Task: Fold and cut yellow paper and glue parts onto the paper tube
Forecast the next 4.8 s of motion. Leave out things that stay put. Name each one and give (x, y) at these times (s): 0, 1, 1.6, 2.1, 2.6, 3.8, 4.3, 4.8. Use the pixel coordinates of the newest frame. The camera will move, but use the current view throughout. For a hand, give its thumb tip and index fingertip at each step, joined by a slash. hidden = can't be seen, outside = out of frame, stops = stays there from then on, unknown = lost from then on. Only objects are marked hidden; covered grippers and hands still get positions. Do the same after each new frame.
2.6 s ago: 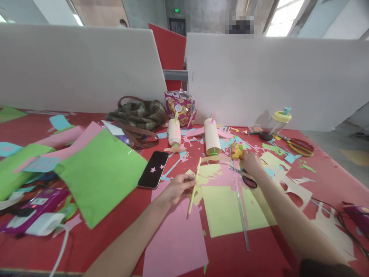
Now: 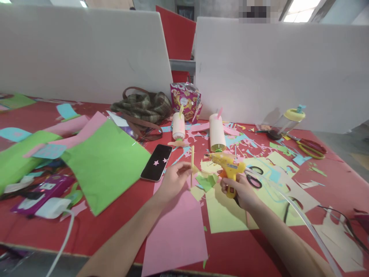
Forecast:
thin rolled yellow paper stick: (192, 165) (191, 167) (191, 168) (192, 168) (194, 175) (208, 181) (209, 181) (208, 184)
yellow hot glue gun: (229, 166) (223, 177) (223, 177) (227, 172) (263, 152) (263, 165) stops
left hand: (193, 171)/(194, 171) (194, 170)/(192, 171) (194, 170)/(191, 170) (195, 171)/(191, 170) (197, 175)/(196, 174) (205, 185)/(206, 192) (205, 183)/(208, 188) (201, 186)/(207, 192)
right hand: (223, 180)/(226, 186) (220, 186)/(222, 193) (220, 186)/(221, 191) (223, 180)/(224, 184) (259, 161)/(267, 157) (215, 182)/(211, 185) (216, 183)/(213, 186) (217, 186)/(214, 189)

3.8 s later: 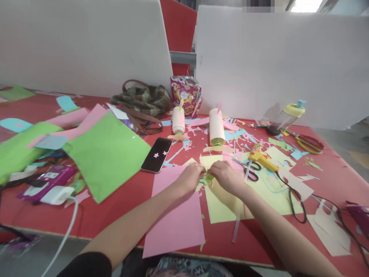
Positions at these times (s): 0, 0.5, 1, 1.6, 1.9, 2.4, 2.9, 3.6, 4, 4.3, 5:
thin rolled yellow paper stick: (206, 172) (207, 173) (206, 175) (205, 177) (205, 178) (206, 180) (206, 182) stops
left hand: (204, 176)/(204, 183) (203, 175)/(206, 180) (199, 177)/(205, 183) (199, 179)/(203, 184) (199, 185)/(203, 188) (198, 187)/(205, 182) (200, 190)/(205, 189) (200, 189)/(205, 188) (196, 192)/(204, 185) stops
right hand: (213, 174)/(209, 177) (214, 175)/(211, 178) (215, 178)/(212, 181) (218, 189)/(209, 178) (219, 196)/(209, 180) (223, 198)/(209, 181) (219, 193)/(210, 181) (218, 193)/(209, 183) (220, 196)/(210, 183) (221, 197)/(210, 183) (223, 199)/(210, 184)

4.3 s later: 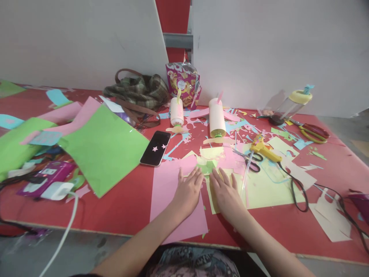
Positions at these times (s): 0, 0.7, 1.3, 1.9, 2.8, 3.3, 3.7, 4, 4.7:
thin rolled yellow paper stick: (207, 175) (207, 176) (208, 176) (207, 177) (210, 181) (228, 145) (222, 149) (223, 149) (215, 156)
small green paper scrap: (208, 167) (208, 167) (208, 167) (208, 167) (208, 167) (208, 167) (208, 170) (197, 144) (197, 143)
left hand: (194, 185)/(205, 176) (195, 185)/(204, 179) (194, 185)/(205, 178) (194, 185)/(204, 173) (194, 188)/(203, 171) (194, 170)/(200, 164) (198, 167)/(199, 170) (189, 146)/(188, 146) (193, 157)/(197, 158)
right hand: (222, 188)/(210, 175) (224, 190)/(211, 176) (220, 178)/(214, 177) (217, 178)/(215, 179) (229, 170)/(226, 175) (238, 163)/(234, 163) (235, 164)/(230, 165) (236, 164)/(230, 164) (235, 164)/(234, 164)

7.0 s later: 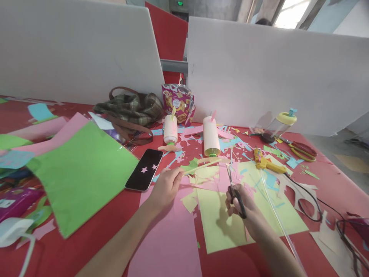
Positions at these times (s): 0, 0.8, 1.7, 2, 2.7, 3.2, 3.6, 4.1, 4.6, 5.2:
thin rolled yellow paper stick: (202, 167) (205, 178) (204, 178) (202, 172) (188, 173) (193, 197) (207, 187) (201, 167) (202, 174) (203, 175)
black-handled scissors: (232, 190) (229, 191) (228, 194) (232, 191) (226, 198) (231, 196) (240, 191) (232, 193) (227, 196) (227, 196)
left hand: (182, 174)/(184, 180) (183, 178)/(187, 183) (184, 178)/(187, 183) (184, 176)/(187, 179) (198, 186)/(195, 187) (212, 210)/(206, 201) (188, 178)/(192, 176) (176, 171)/(179, 177) (180, 174)/(183, 177) (181, 174)/(185, 176)
right hand: (232, 198)/(233, 199) (232, 201)/(232, 203) (228, 202)/(234, 206) (231, 196)/(237, 201) (218, 210)/(229, 203) (220, 202)/(233, 200) (230, 198)/(243, 195) (230, 202)/(233, 198) (227, 202)/(229, 203) (227, 202)/(228, 202)

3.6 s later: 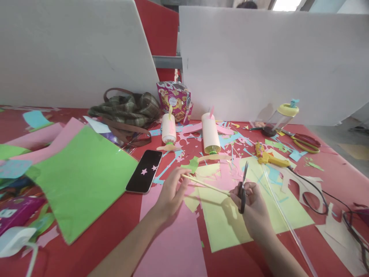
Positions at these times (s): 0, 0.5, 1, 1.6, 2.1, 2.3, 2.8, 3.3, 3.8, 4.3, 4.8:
thin rolled yellow paper stick: (208, 185) (201, 166) (202, 173) (203, 174) (203, 173) (203, 173) (203, 174) (202, 166) (203, 173) (200, 168) (204, 168)
black-handled scissors: (242, 189) (233, 192) (228, 195) (228, 195) (228, 195) (229, 195) (231, 195) (231, 188) (227, 188) stops
left hand: (188, 178)/(192, 176) (175, 171)/(178, 177) (180, 174)/(183, 177) (180, 175)/(185, 176) (180, 174)/(184, 176) (181, 175)/(185, 176) (182, 175)/(185, 176) (183, 175)/(183, 185) (185, 176)/(187, 177) (183, 176)/(184, 177) (185, 177)/(186, 186)
right hand: (232, 195)/(245, 192) (232, 200)/(235, 196) (229, 201)/(231, 201) (229, 201)/(231, 200) (228, 198)/(233, 202) (228, 198)/(233, 202) (226, 198)/(236, 202) (234, 195)/(234, 187) (235, 195)/(228, 193) (234, 195)/(230, 198) (243, 196)/(241, 196)

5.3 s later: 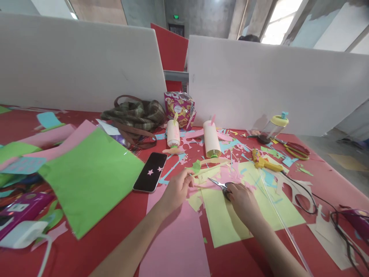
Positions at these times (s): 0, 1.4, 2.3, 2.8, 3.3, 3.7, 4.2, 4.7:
thin rolled yellow paper stick: (208, 168) (220, 198) (219, 193) (207, 169) (213, 180) (216, 191) (217, 189) (212, 178)
black-handled scissors: (225, 188) (240, 183) (240, 182) (224, 190) (230, 189) (230, 190) (229, 191) (224, 193)
left hand: (191, 177)/(196, 179) (211, 199)/(207, 212) (205, 196)/(215, 195) (192, 177)/(197, 176) (209, 190)/(207, 189) (221, 205)/(213, 204) (218, 203)/(215, 212) (205, 187)/(205, 195)
right hand: (233, 194)/(229, 196) (229, 189)/(239, 189) (231, 187)/(241, 187) (226, 193)/(228, 194) (220, 195)/(230, 193) (220, 196)/(230, 194) (218, 199)/(230, 193) (216, 202)/(227, 195)

